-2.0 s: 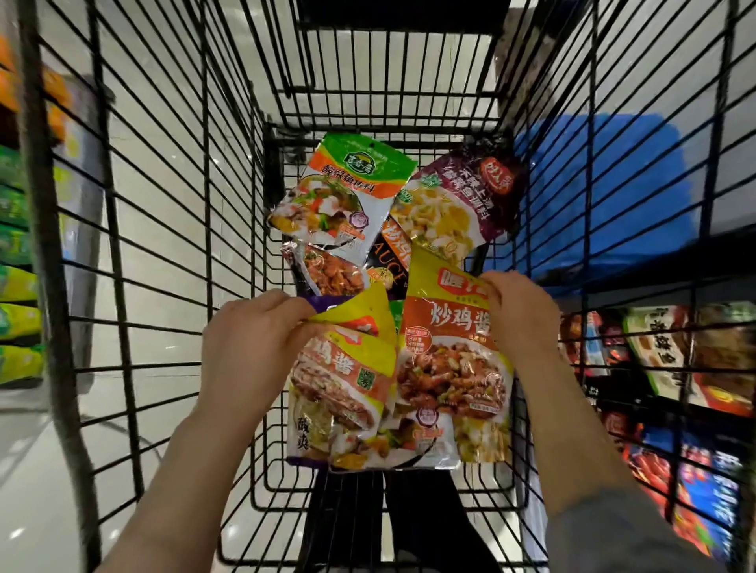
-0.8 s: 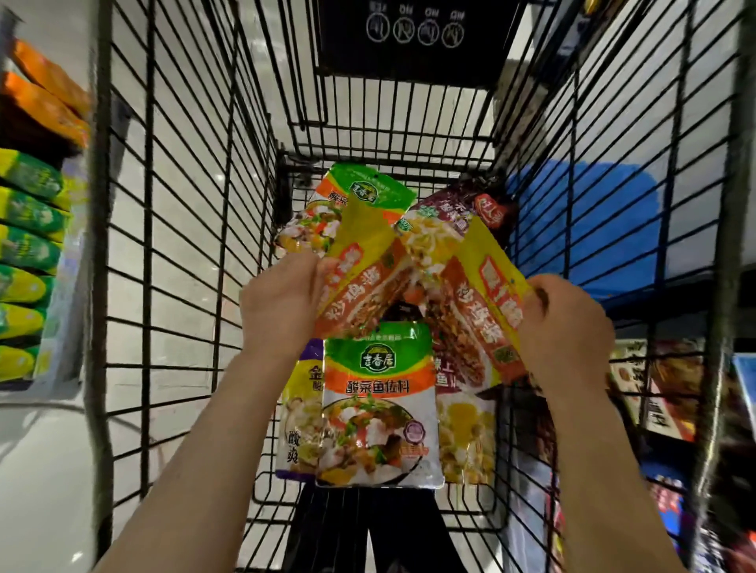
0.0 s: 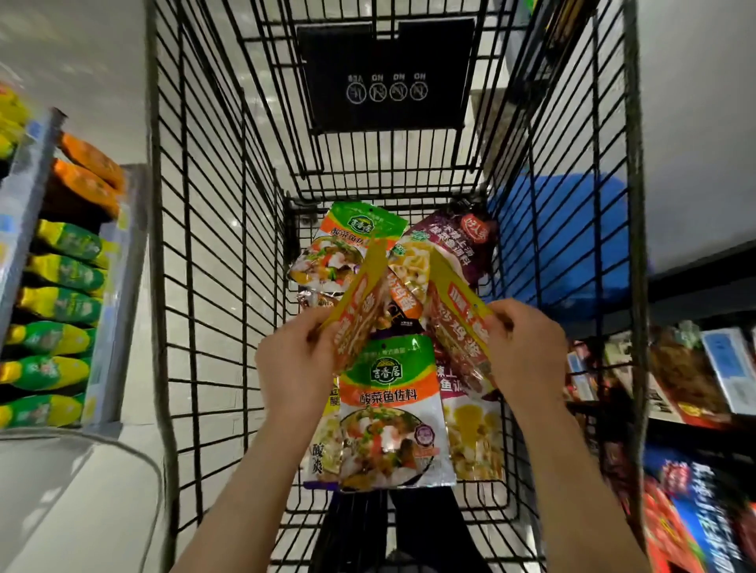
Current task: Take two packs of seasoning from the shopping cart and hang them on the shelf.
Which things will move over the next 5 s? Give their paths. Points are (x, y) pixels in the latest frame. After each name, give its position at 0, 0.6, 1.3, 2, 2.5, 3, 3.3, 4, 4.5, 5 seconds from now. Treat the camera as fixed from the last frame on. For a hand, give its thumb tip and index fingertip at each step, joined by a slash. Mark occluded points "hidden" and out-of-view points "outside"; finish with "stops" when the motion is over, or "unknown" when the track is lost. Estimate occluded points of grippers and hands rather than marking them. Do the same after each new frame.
yellow and orange chicken sauce pouch: (358, 313) outside hidden hidden hidden hidden hidden hidden hidden hidden
yellow and orange chicken sauce pouch: (458, 325) outside hidden hidden hidden hidden hidden hidden hidden hidden
left hand: (332, 320)/(333, 308) outside unknown
right hand: (491, 312)/(486, 308) outside unknown

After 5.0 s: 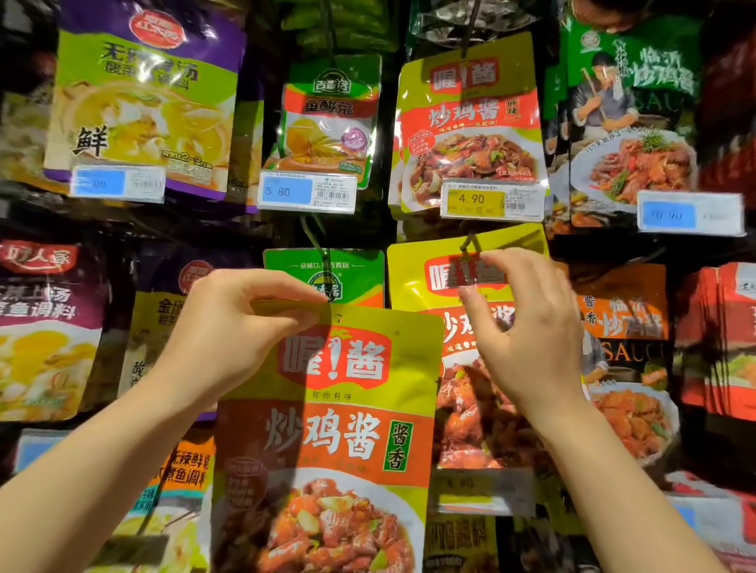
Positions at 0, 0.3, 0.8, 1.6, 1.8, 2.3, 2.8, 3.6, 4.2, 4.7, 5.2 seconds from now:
yellow and orange chicken sauce pouch: (325, 447) (367, 452) (482, 422) (476, 363) (470, 362) (462, 343) (461, 340) hidden hidden hidden hidden
yellow and orange chicken sauce pouch: (475, 348) (473, 254) (473, 254) hidden hidden hidden hidden hidden hidden hidden hidden
left hand: (314, 315)/(333, 299) (359, 302)/(374, 285) (464, 266)/(467, 248) (407, 247)/(405, 245) (409, 260)/(412, 251) (475, 391)/(465, 333) (431, 411)/(449, 358) unknown
right hand: (462, 287)/(478, 255) (427, 308)/(425, 294) (539, 280)/(543, 253) (512, 249)/(559, 200) (517, 255)/(548, 207) (461, 359)/(480, 310) (483, 363)/(494, 315) outside unknown

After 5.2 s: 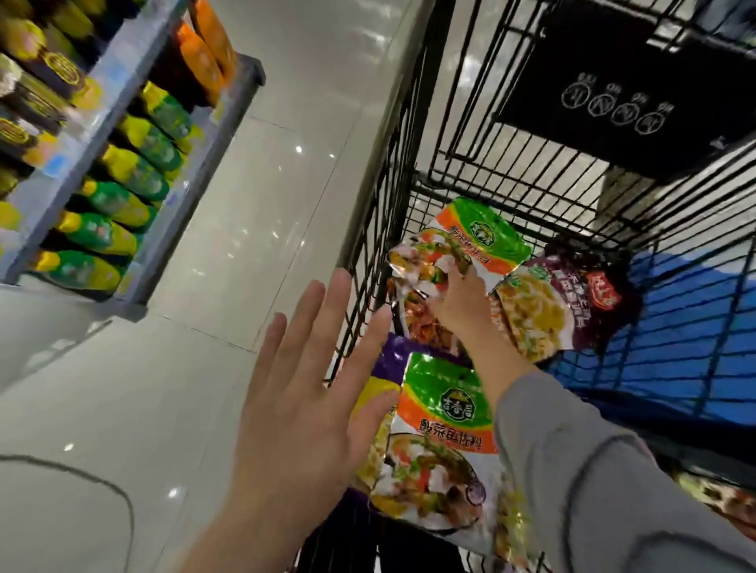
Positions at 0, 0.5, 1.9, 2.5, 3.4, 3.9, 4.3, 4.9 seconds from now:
green and white fish seasoning pouch: (458, 248) (460, 255) (403, 420) (404, 422) (472, 549) (435, 466) (427, 424) (426, 431)
green and white fish seasoning pouch: (439, 447) (439, 447) (439, 447) (464, 492) (458, 535) (422, 456) (413, 422) (417, 428)
maroon fish seasoning pouch: (565, 305) (565, 305) (565, 305) (565, 305) (565, 305) (565, 305) (559, 302) (544, 383)
left hand: (395, 378)/(377, 306) (380, 379)/(373, 308) (370, 383)/(374, 320) (368, 385)/(371, 325) (417, 513)/(449, 508) (359, 468)/(387, 428) (361, 425)/(384, 377) (374, 408)/(385, 384)
right hand: (427, 298)/(452, 261) (461, 289)/(456, 272) (448, 403)/(499, 373) (471, 383)/(477, 398) (530, 548)/(512, 519) (535, 430)/(547, 413) (507, 341)/(530, 308) (551, 444)/(560, 450)

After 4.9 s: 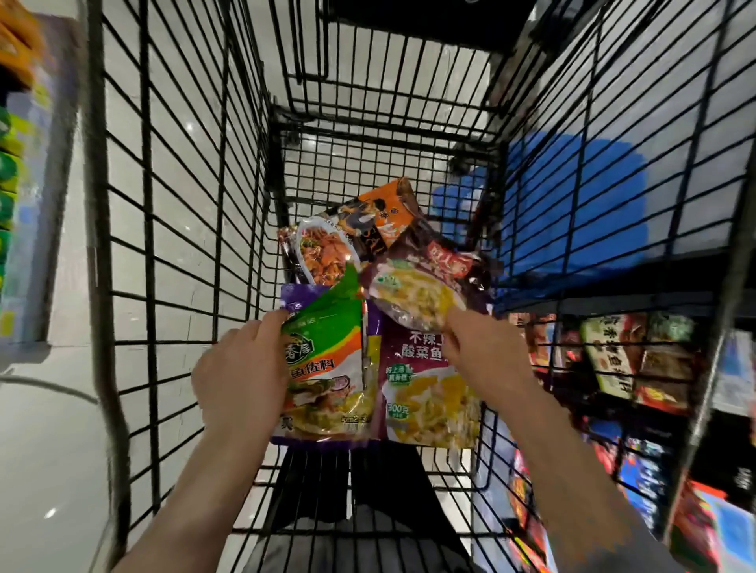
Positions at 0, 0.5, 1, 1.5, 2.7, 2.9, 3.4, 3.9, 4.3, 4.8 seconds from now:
green and white fish seasoning pouch: (321, 357) (324, 355) (323, 354) (322, 356) outside hidden hidden hidden hidden hidden
maroon fish seasoning pouch: (428, 278) (430, 369) (429, 372) (428, 378) outside hidden hidden hidden hidden hidden
left hand: (270, 354)/(274, 327) (273, 336)/(276, 319) (288, 338)/(286, 318) (278, 335)/(273, 305) outside unknown
right hand: (446, 331)/(452, 333) (451, 402)/(444, 389) (444, 299)/(451, 281) (462, 306)/(455, 295) unknown

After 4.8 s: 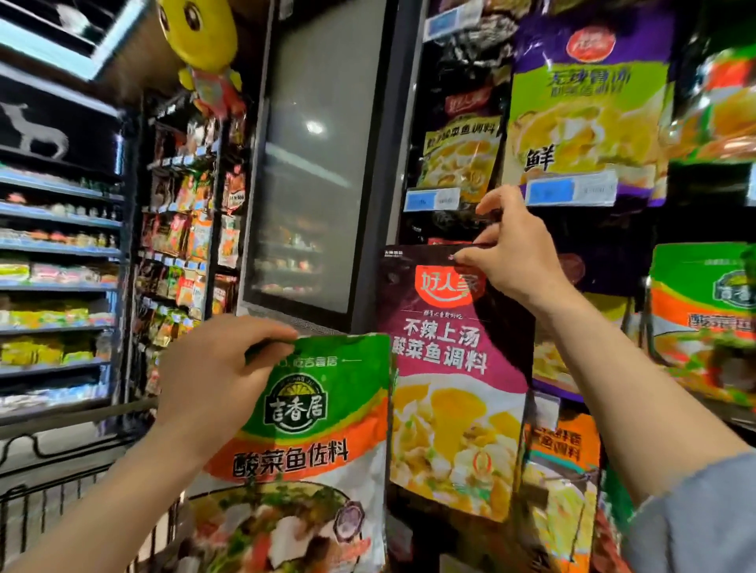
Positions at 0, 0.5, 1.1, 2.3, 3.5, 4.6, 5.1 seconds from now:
green and white fish seasoning pouch: (289, 463) (321, 355) (322, 342) (336, 334) (368, 318) (308, 369) (309, 387)
green and white fish seasoning pouch: (292, 466) (325, 356) (330, 344) (344, 337) (382, 324) (310, 371) (311, 389)
maroon fish seasoning pouch: (455, 372) (424, 311) (422, 304) (431, 301) (449, 300) (435, 288) (440, 290)
maroon fish seasoning pouch: (457, 375) (427, 312) (425, 304) (433, 301) (450, 300) (434, 288) (440, 290)
left hand: (283, 346)/(296, 334) (313, 280)/(317, 270) (324, 275)/(331, 262) (334, 270)/(353, 259) (385, 244)/(409, 212) (309, 294)/(317, 289) (298, 308)/(309, 301)
right hand: (452, 254)/(479, 212) (436, 223)/(464, 188) (431, 219)/(463, 179) (433, 216)/(460, 175) (434, 212)/(457, 165) (385, 330)/(386, 292) (391, 300)/(405, 279)

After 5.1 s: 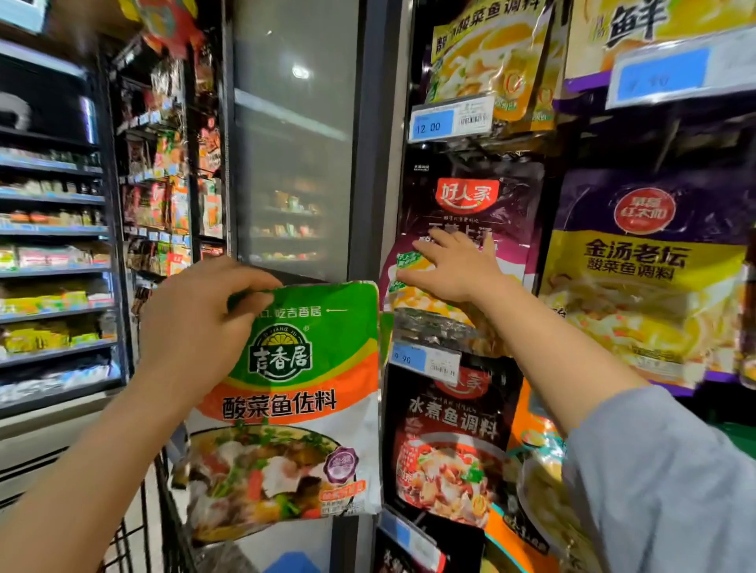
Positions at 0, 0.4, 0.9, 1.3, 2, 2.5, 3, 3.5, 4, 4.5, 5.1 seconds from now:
green and white fish seasoning pouch: (283, 411) (249, 439) (253, 484) (388, 544) hidden hidden hidden outside outside outside outside
green and white fish seasoning pouch: (287, 413) (256, 438) (267, 477) (392, 528) outside hidden outside outside outside outside hidden
left hand: (259, 295)/(276, 283) (231, 311)/(249, 297) (257, 340)/(278, 328) (404, 374)/(406, 362) outside unknown
right hand: (397, 270)/(414, 239) (386, 283)/(408, 243) (381, 264)/(388, 262) (455, 383)/(452, 363) outside unknown

